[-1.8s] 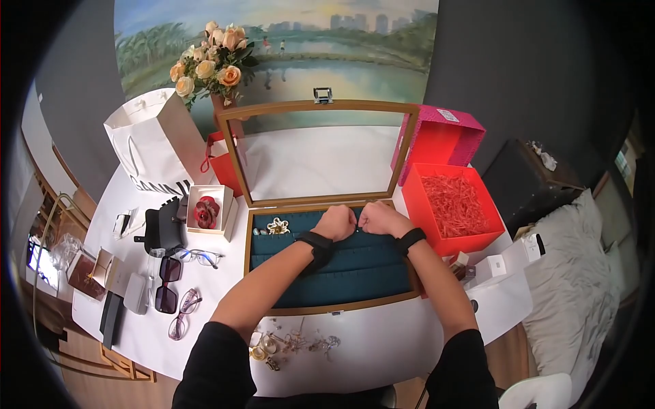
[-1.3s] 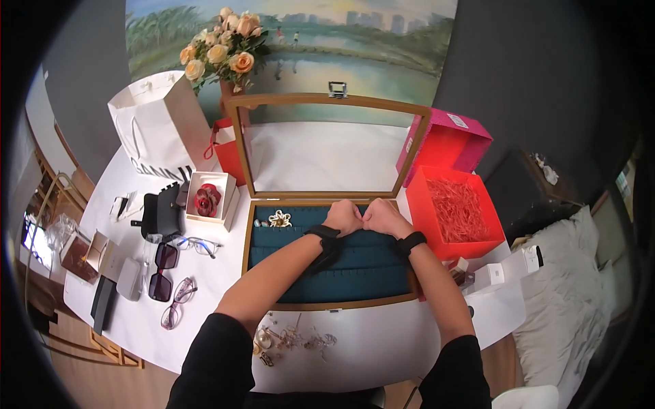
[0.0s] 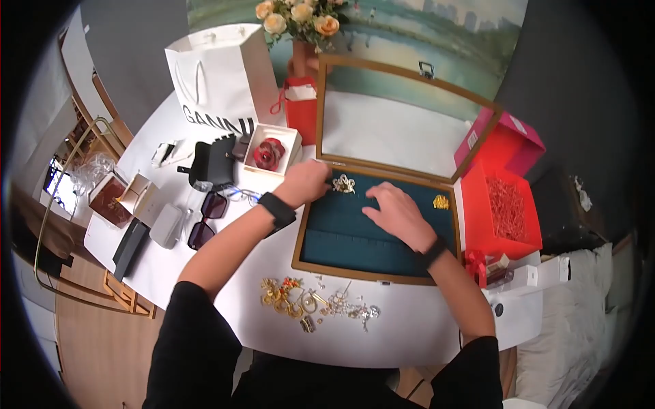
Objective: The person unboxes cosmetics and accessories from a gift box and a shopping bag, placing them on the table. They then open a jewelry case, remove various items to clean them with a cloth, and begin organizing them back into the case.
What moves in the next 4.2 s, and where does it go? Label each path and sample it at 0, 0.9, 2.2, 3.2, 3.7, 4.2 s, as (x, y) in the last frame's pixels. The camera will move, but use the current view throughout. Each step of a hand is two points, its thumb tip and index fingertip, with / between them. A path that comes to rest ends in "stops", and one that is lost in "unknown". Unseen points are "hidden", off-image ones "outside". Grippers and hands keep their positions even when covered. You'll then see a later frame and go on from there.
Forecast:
wooden jewelry case with glass lid: (377, 225) (377, 225) (377, 225) (385, 220) (383, 199) (374, 197)
gold openwork flower brooch: (344, 184) (392, 286) (394, 309) stops
round textured gold brooch: (441, 202) (441, 202) (432, 195) (421, 309) (411, 311) (406, 304)
turquoise stone earring: (329, 185) hidden hidden hidden hidden (321, 300)
left hand: (325, 187)/(326, 179) (329, 179)/(331, 176) (331, 304)/(332, 295) (340, 262)/(321, 254) (345, 240)/(326, 231) (256, 229)/(249, 227)
right hand: (368, 206)/(370, 196) (392, 291)/(383, 271) (430, 202)/(439, 193) (416, 317)/(422, 299) (409, 323)/(411, 301) (408, 314)/(406, 293)

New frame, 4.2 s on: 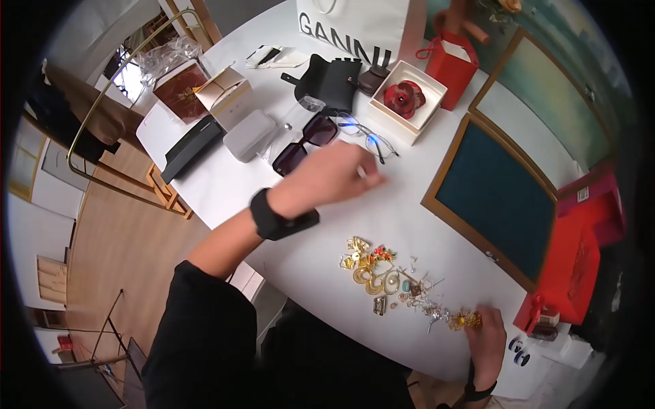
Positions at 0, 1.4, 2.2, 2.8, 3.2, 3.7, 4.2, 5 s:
white polishing cloth: hidden hidden (444, 345) (463, 350) (441, 332) (442, 314) (448, 326) (442, 334)
chunky gold earring: (358, 245) (358, 245) (358, 245) (358, 245) (361, 245) (397, 281) (437, 321) (442, 324)
left hand: (381, 182)/(369, 176) (393, 83)/(399, 74) (451, 334)/(461, 325) (358, 228)/(359, 223) (357, 247)/(363, 234) (420, 325)/(424, 318) (436, 329)/(435, 321) (437, 330)/(435, 323)
right hand: (470, 331)/(481, 310) (496, 314)/(506, 297) (441, 355)/(455, 328) (471, 347)/(472, 334) (447, 342)/(442, 332) (441, 335)/(448, 319) (441, 331)/(444, 314) (441, 329)/(435, 322)

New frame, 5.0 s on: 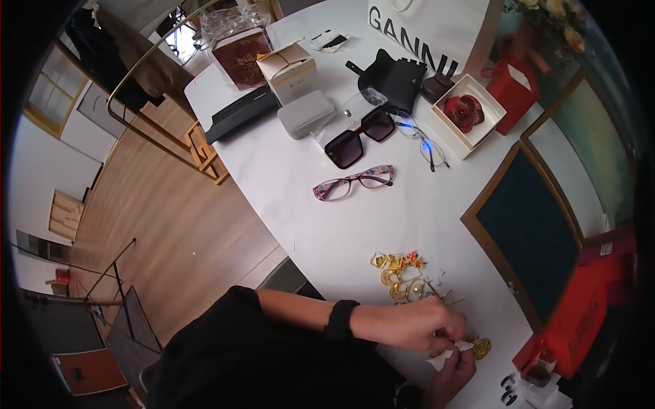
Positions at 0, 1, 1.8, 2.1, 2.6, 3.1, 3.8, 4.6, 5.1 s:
white polishing cloth: (449, 354) (444, 357) (456, 347) (458, 333) (457, 339) (443, 342) (439, 349) (447, 345) (467, 357)
chunky gold earring: (454, 343) (455, 343) (456, 331) (457, 326) (452, 333) (451, 333) (450, 334) (452, 330) (489, 236)
left hand: (449, 348)/(449, 340) (448, 350)/(448, 342) (447, 341)/(471, 327) (451, 327)/(466, 316) (445, 333)/(464, 322) (435, 342)/(487, 308) (436, 338)/(455, 337) (452, 327)/(459, 325) (479, 242)/(498, 232)
right hand: (449, 348)/(446, 340) (451, 348)/(445, 343) (443, 349)/(454, 339) (455, 345)/(460, 339) (453, 344)/(457, 330) (441, 341)/(449, 341) (455, 341)/(442, 341) (461, 344)/(454, 332) (466, 359)/(466, 351)

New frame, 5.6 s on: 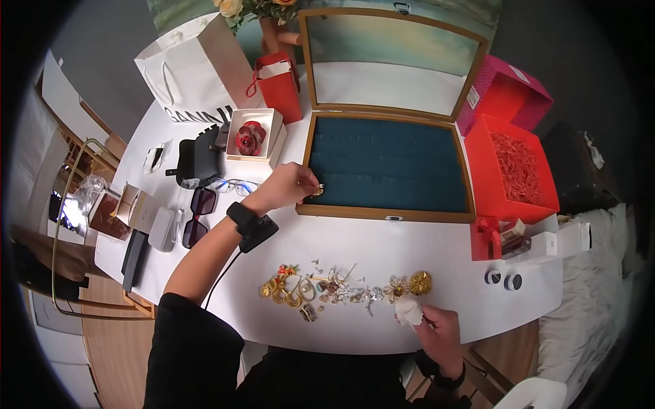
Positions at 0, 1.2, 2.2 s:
white polishing cloth: (408, 310) (400, 309) (450, 303)
chunky gold earring: (318, 189) (318, 170) (322, 185)
left hand: (315, 188)/(314, 189) (311, 162)/(314, 162) (339, 215)/(341, 205)
right hand: (411, 315)/(414, 319) (404, 320)/(407, 318) (456, 302)/(452, 288)

